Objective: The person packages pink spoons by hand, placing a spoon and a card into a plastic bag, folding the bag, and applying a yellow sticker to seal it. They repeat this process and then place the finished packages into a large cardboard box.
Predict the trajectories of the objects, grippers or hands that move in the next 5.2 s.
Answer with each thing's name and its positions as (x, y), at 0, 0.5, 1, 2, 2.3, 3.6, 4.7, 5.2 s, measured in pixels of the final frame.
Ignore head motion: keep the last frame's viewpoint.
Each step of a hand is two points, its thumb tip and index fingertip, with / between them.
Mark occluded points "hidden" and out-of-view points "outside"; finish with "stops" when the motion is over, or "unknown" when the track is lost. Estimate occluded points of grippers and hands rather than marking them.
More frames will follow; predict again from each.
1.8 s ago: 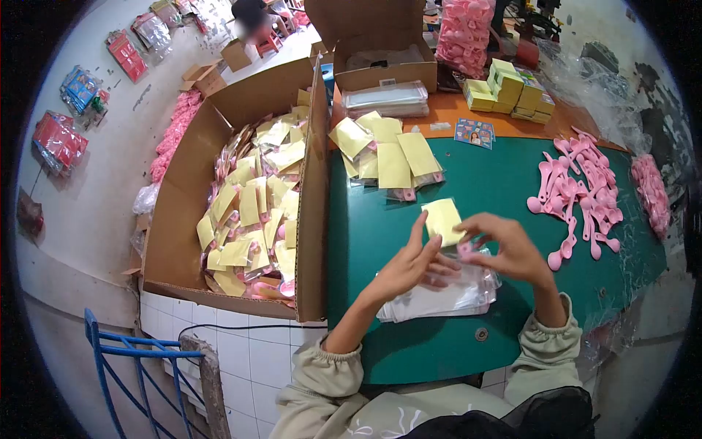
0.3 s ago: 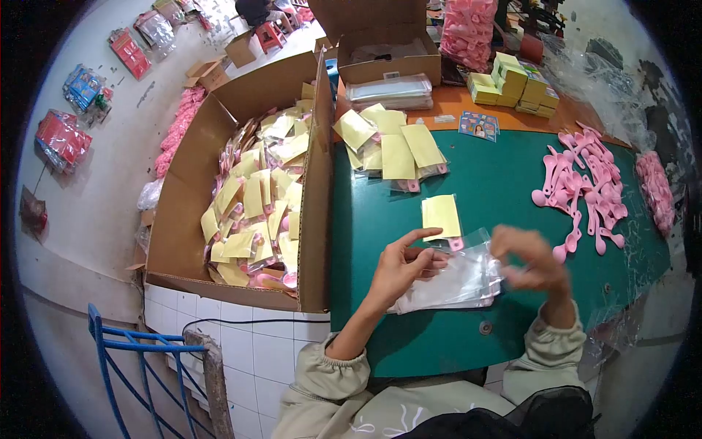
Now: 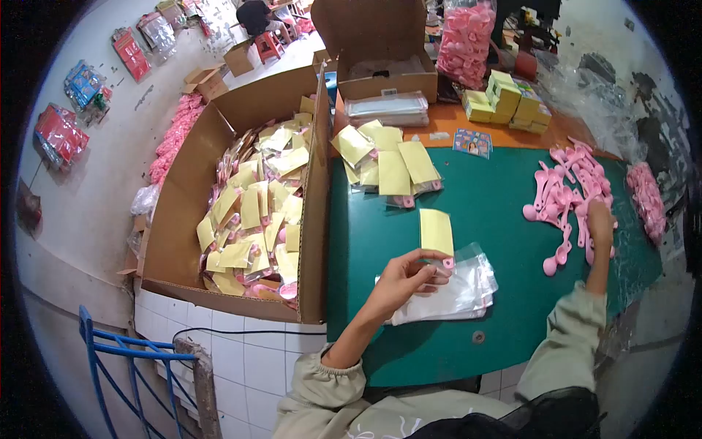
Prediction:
bagged pink spoon with yellow-backed card: (437, 236) (441, 227) (438, 231) (407, 162) stops
pink plastic spoon: (534, 203) (534, 203) (534, 203) (534, 203) (537, 209) (479, 244) (419, 187) (412, 191)
clear plastic bag: (452, 289) (452, 289) (452, 289) (452, 289) (451, 281) (440, 275) (414, 164) (408, 171)
left hand: (435, 266)/(443, 258) (434, 266)/(432, 247) (435, 266)/(425, 264) (413, 193)/(401, 167) (460, 269)/(451, 252) (456, 259)/(455, 246) (415, 140)/(434, 144) (420, 150)/(436, 158)
right hand: (589, 209)/(589, 205) (462, 257)/(468, 246) (459, 253)/(463, 250) (535, 218)/(531, 205) (545, 219)/(542, 208) (502, 240)/(498, 237) (480, 129)/(479, 125) (480, 157)/(484, 142)

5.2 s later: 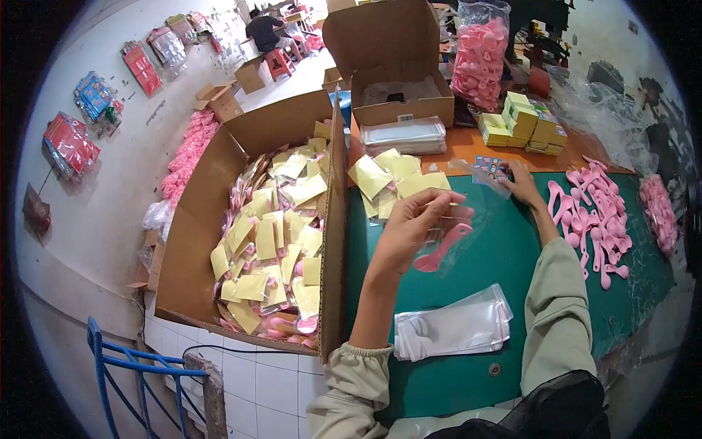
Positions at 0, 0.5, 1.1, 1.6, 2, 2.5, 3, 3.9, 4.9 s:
pink plastic spoon: (441, 250) (437, 256) (446, 274) (441, 276) (449, 287) (455, 260) (459, 235) hidden (474, 302)
clear plastic bag: (441, 239) (438, 246) (454, 265) (456, 267) (454, 276) (469, 258) (475, 242) (459, 261) (467, 285)
picture card with yellow back: (490, 171) (500, 182) (486, 250) (475, 256) (462, 266) (466, 254) (475, 240) (460, 253) (467, 278)
left hand: (444, 194)/(460, 200) (454, 208)/(467, 216) (478, 241)/(479, 233) (475, 245)/(470, 225) (484, 255)/(481, 219) (461, 265)/(462, 241) (463, 238)/(445, 203) (446, 295)/(444, 266) (452, 301)/(460, 279)
right hand: (498, 184)/(502, 168) (514, 187)/(513, 166) (502, 241)/(506, 230) (504, 241)/(497, 239) (484, 261)/(478, 250) (490, 254)/(490, 246) (495, 247)/(493, 240) (458, 313)/(458, 298) (570, 346)/(573, 328)

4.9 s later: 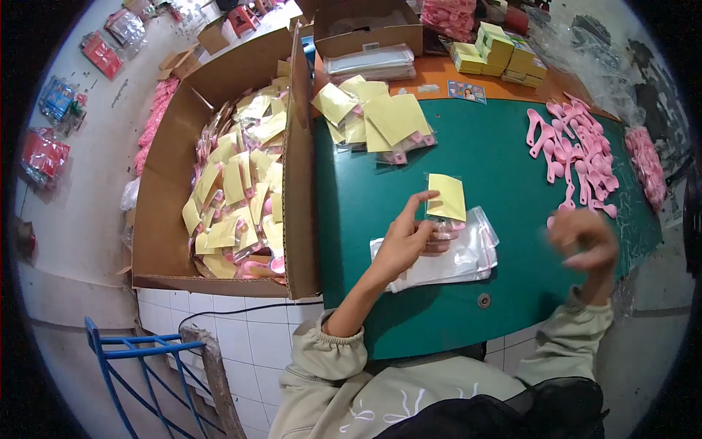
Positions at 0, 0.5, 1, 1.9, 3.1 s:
pink plastic spoon: (455, 224) (460, 218) (465, 212) (459, 214) (423, 127)
clear plastic bag: (445, 204) (447, 194) (444, 192) (436, 190) (414, 105)
picture card with yellow back: (445, 196) (444, 186) (443, 188) (435, 189) (414, 101)
pink plastic spoon: (532, 125) (532, 125) (532, 125) (532, 125) (515, 130)
clear plastic bag: (452, 256) (452, 256) (452, 256) (452, 256) (464, 221)
left hand: (431, 223)/(437, 199) (438, 218)/(452, 207) (443, 235)/(440, 223) (436, 228)/(422, 213) (469, 215)/(460, 207)
right hand: (568, 271)/(569, 251) (486, 226)/(484, 192) (474, 220)/(475, 210) (463, 203)/(468, 198) (540, 125)/(540, 124)

